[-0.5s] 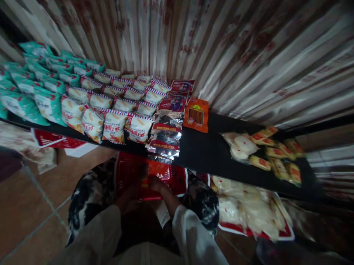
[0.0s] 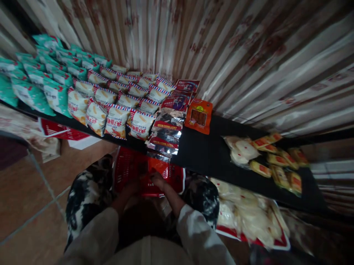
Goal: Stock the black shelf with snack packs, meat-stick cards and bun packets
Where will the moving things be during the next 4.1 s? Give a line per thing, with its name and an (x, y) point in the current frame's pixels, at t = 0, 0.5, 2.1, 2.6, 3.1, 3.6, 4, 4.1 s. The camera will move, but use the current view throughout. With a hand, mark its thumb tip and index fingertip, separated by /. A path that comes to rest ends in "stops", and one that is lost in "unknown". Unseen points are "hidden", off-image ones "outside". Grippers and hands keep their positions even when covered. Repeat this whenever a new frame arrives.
orange meat-stick pack: (155, 169) (152, 185) (208, 159) (207, 131) (203, 120) (200, 120) stops
right hand: (148, 176)/(146, 174) (159, 184)/(153, 183) (226, 162)/(223, 155) unknown

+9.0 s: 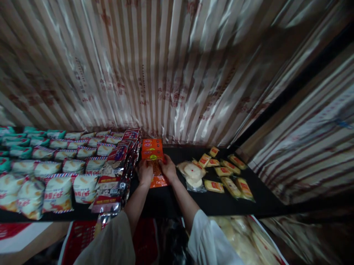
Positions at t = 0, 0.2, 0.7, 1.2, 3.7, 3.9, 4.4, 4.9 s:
orange meat-stick pack: (157, 170) (155, 167) (153, 164) (153, 164) (151, 167) stops
orange meat-stick pack: hidden hidden hidden hidden hidden outside outside (142, 242)
right hand: (160, 161)/(164, 155) (159, 161)/(161, 156) (158, 158)/(159, 156) (156, 160)/(159, 158) (115, 256)/(113, 261) outside outside (154, 242)/(149, 230)

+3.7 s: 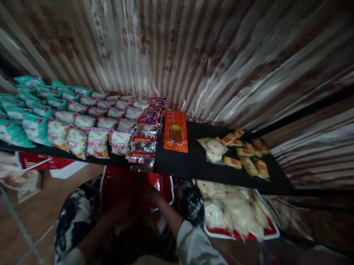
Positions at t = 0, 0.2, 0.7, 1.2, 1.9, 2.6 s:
orange meat-stick pack: hidden (140, 201) (155, 207) (179, 188) (179, 145) (178, 143)
left hand: (135, 215)/(137, 213) (135, 211)/(136, 211) (151, 198)/(151, 200) (185, 172)/(189, 162) (177, 170)/(180, 156) (176, 166)/(178, 153)
right hand: (141, 194)/(139, 197) (138, 199)/(138, 206) (164, 224)/(155, 210) (187, 191)/(180, 183) (186, 143)/(190, 138) (187, 142)/(185, 137)

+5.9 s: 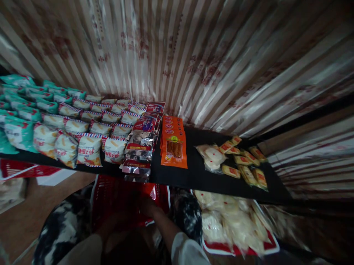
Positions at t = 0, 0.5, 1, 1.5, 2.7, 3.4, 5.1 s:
orange meat-stick pack: hidden (130, 231) outside (194, 235) (181, 160) (179, 158) (180, 157)
left hand: (139, 210)/(138, 212) (128, 229)/(128, 229) (143, 224)/(144, 224) (160, 211)/(159, 186) (172, 164)/(168, 155) (170, 166)/(168, 155) unknown
right hand: (138, 208)/(137, 212) (129, 227)/(125, 228) (152, 233)/(149, 233) (194, 206)/(184, 194) (186, 155)/(186, 153) (185, 154)/(185, 149) unknown

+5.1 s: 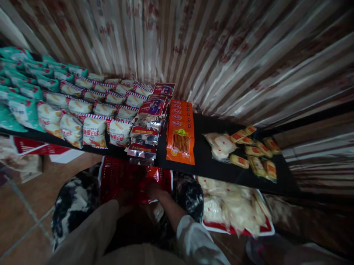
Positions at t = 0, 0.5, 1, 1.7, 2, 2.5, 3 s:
orange meat-stick pack: hidden hidden (143, 201) (186, 181) (184, 169) (180, 155) (179, 150)

